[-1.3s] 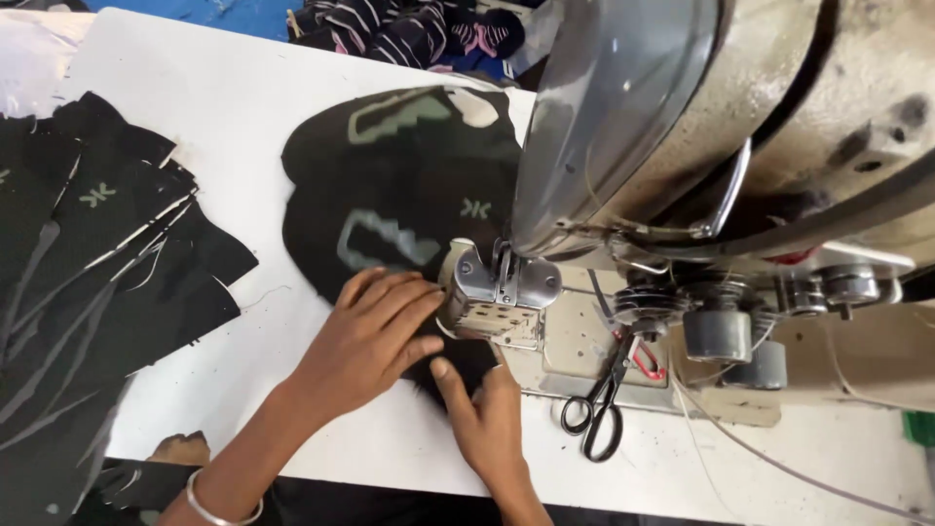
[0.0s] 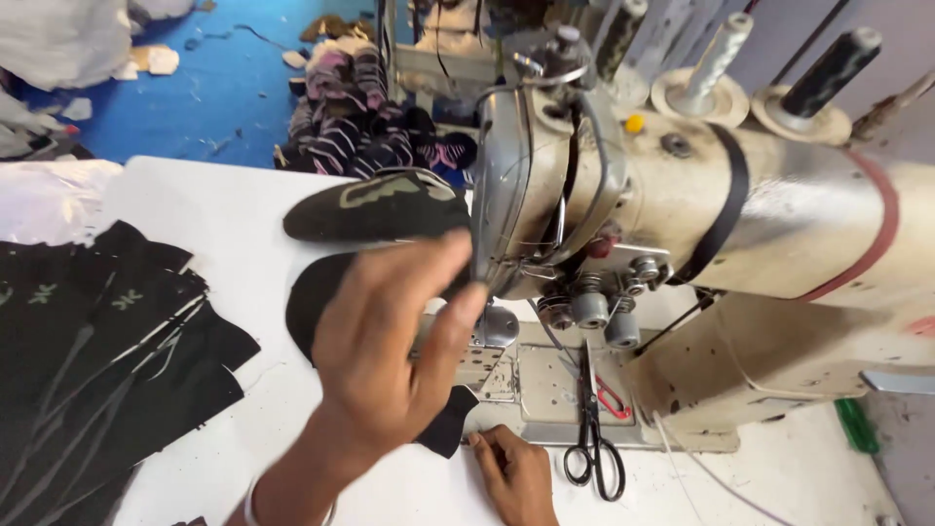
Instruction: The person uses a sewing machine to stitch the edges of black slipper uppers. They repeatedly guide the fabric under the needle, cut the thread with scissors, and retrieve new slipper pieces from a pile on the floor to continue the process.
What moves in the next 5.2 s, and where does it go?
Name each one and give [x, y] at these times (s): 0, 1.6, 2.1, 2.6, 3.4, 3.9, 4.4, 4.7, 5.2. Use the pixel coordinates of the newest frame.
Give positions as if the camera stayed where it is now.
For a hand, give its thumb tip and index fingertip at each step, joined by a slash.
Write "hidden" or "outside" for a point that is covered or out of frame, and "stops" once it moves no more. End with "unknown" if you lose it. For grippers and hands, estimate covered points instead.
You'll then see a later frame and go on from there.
black-handled scissors: [592, 431] [592, 431] [623, 428] [589, 436] outside [570, 446] [558, 449] stops
left hand: [476, 294]/[458, 250] [563, 485]/[570, 462] unknown

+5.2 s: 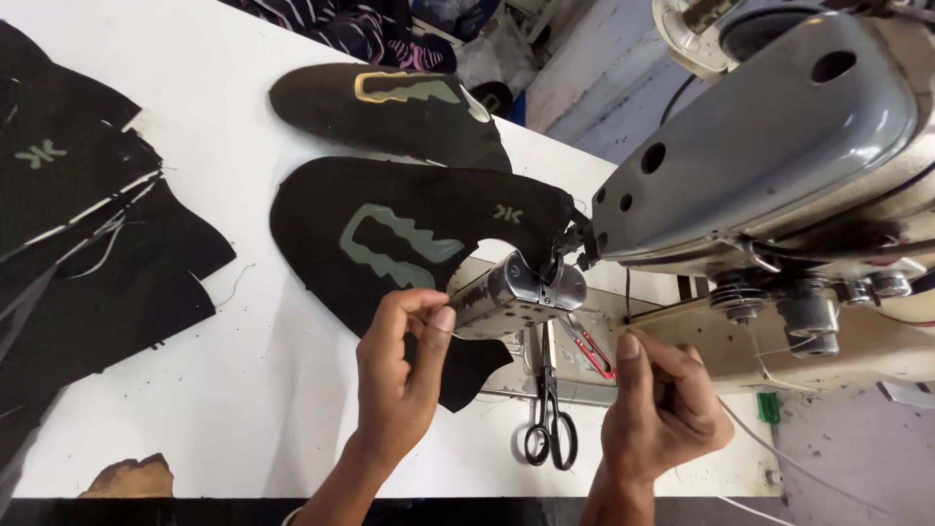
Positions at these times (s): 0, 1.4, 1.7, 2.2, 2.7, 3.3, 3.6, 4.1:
black-handled scissors: [548, 402] [548, 402] [548, 402] [548, 402] [548, 402] [548, 402] [548, 402] [563, 426]
left hand: [448, 315]/[447, 300] [554, 236]/[546, 247] [545, 232]/[540, 236] [557, 237]/[556, 221] [456, 235]/[469, 247] [546, 441]/[568, 407] [466, 486]/[475, 468] [463, 423]/[463, 410]
right hand: [631, 336]/[639, 338] [595, 273]/[607, 275] [595, 263]/[603, 265] [602, 258]/[601, 263] [593, 311]/[609, 308] [521, 440]/[516, 431] [553, 453]/[557, 426] [568, 490]/[547, 450]

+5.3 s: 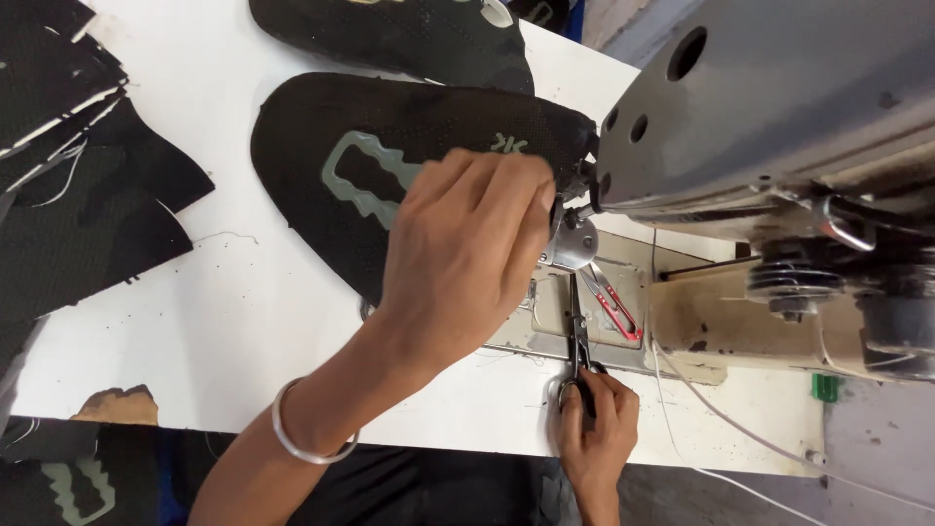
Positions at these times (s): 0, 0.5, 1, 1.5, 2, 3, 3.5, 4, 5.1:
left hand: [548, 205]/[543, 202] [538, 155]/[542, 151] [504, 230]/[515, 214] [523, 224]/[519, 211] [525, 216]/[517, 200] [523, 232]/[515, 217] [516, 229]/[507, 210] [516, 232]/[508, 215] [525, 226]/[514, 210]

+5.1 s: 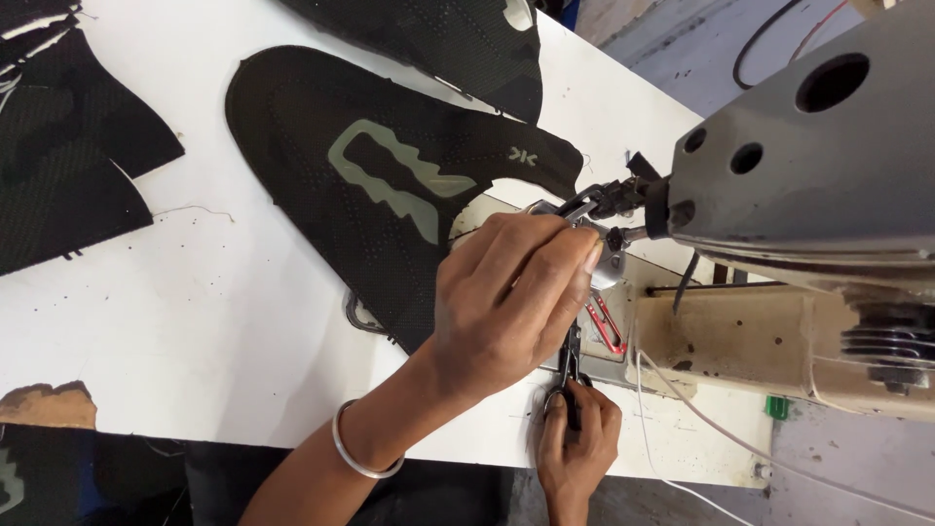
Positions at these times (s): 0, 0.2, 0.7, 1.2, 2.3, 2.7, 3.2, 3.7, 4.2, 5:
left hand: [594, 250]/[588, 232] [600, 259]/[593, 237] [620, 254]/[619, 238] [619, 288]/[594, 282] [513, 460]/[503, 452] [437, 357]/[426, 339] [432, 350]/[422, 329] [430, 350]/[421, 329] [431, 350]/[421, 329] [580, 292]/[592, 251]
right hand: [560, 398]/[574, 380] [560, 398]/[573, 380] [635, 278]/[656, 263] [637, 307]/[627, 321] [517, 462]/[519, 441] [631, 307]/[629, 306] [605, 268]/[617, 273] [605, 264]/[618, 270] [601, 263]/[611, 270] [591, 267]/[596, 262]

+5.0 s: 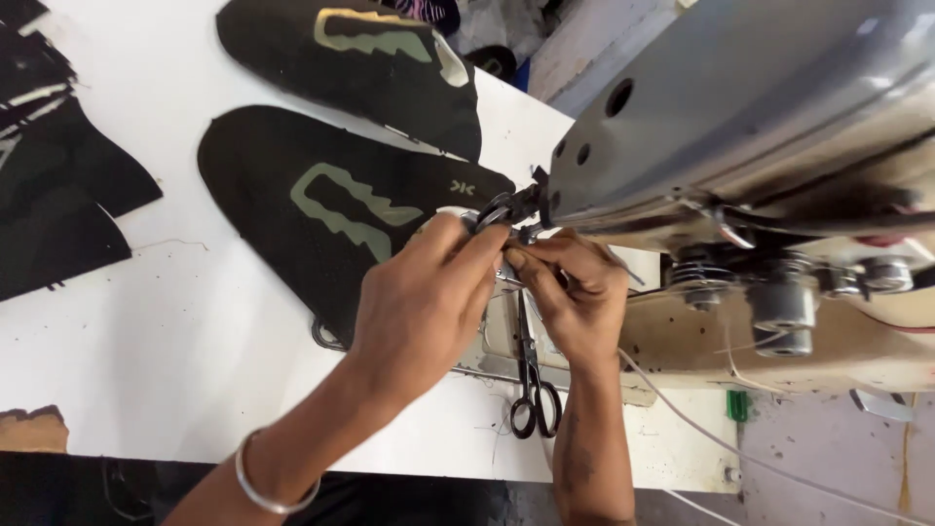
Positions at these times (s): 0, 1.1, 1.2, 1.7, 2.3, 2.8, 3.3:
black slipper upper with green print: [339, 209] [339, 209] [339, 209] [339, 209] [339, 203] [337, 208] [295, 222]
left hand: [494, 268]/[497, 233] [339, 381]/[350, 379] [433, 436]/[430, 430] [552, 202]/[538, 206] [442, 205]/[436, 190] [459, 210]/[438, 173] [417, 268]/[386, 209]
right hand: [516, 256]/[519, 251] [545, 308]/[549, 299] [515, 347]/[506, 331] [459, 384]/[450, 379] [450, 385]/[444, 381] [448, 382]/[442, 375] [445, 378]/[441, 372]

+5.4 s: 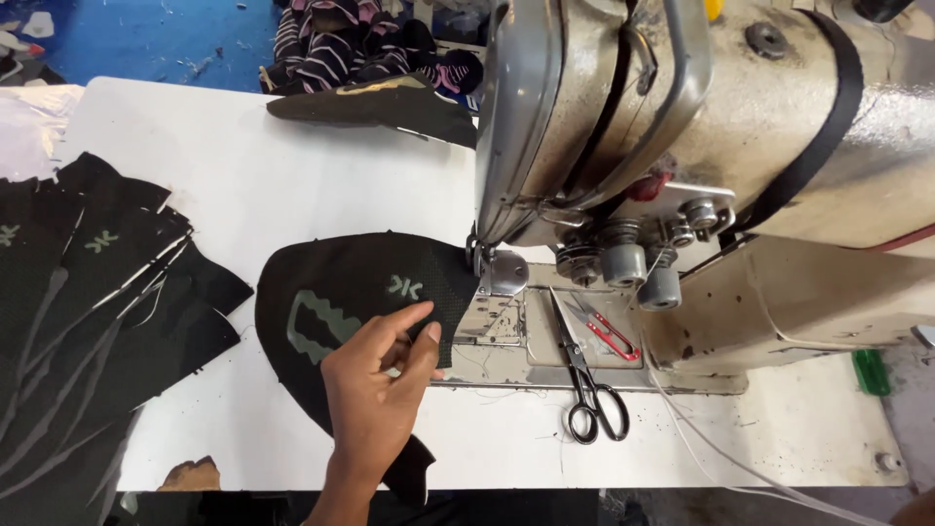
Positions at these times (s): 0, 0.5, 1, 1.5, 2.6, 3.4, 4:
black slipper upper with green print: [343, 307] [350, 302] [333, 301] [332, 310] [353, 303] [346, 283] [353, 290]
left hand: [436, 331]/[431, 305] [434, 332]/[431, 306] [428, 339]/[426, 309] [430, 341]/[429, 312] [462, 306]/[448, 280] [448, 350]/[436, 308] [466, 303]/[456, 288]

